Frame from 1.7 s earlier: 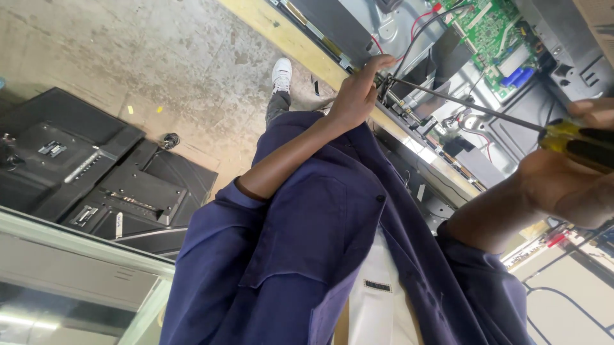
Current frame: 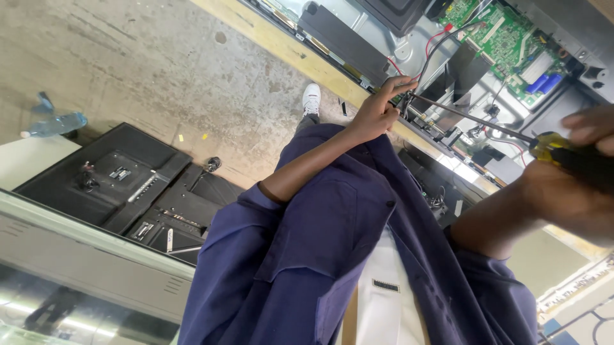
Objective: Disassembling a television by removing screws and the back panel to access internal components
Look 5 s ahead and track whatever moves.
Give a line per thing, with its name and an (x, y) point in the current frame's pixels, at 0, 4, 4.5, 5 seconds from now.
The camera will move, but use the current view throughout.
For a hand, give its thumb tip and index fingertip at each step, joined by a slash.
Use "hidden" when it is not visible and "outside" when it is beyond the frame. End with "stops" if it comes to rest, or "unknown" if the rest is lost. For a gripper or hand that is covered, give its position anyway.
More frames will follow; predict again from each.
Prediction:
left hand: (400, 110)/(413, 82) (443, 132)/(450, 129) (446, 131)/(445, 132) (443, 129)/(446, 135)

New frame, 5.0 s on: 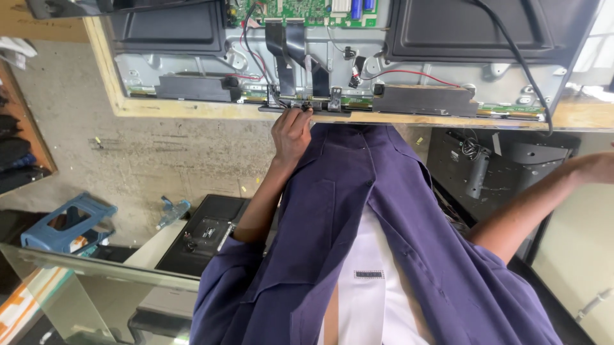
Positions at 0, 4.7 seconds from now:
long black ribbed TV back cover: (96, 8) (285, 97)
left hand: (308, 111)/(313, 115) (86, 107)/(87, 78)

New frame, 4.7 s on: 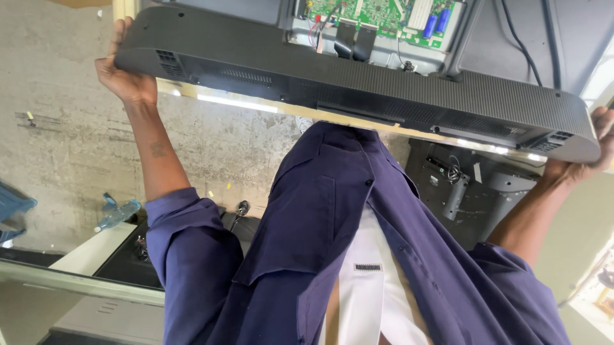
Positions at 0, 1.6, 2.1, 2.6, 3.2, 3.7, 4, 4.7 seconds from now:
long black ribbed TV back cover: (350, 88) (366, 92) (361, 88) (364, 91) (368, 94) (366, 94) (372, 91) (381, 99)
left hand: (113, 54)/(120, 22) (131, 43)/(130, 24) (130, 42)/(132, 24) (137, 33)/(139, 19) (131, 34)/(137, 18) (134, 36)/(144, 20) (139, 34)/(158, 24) (132, 38)/(141, 22)
right hand: outside (570, 135)/(567, 123) unknown

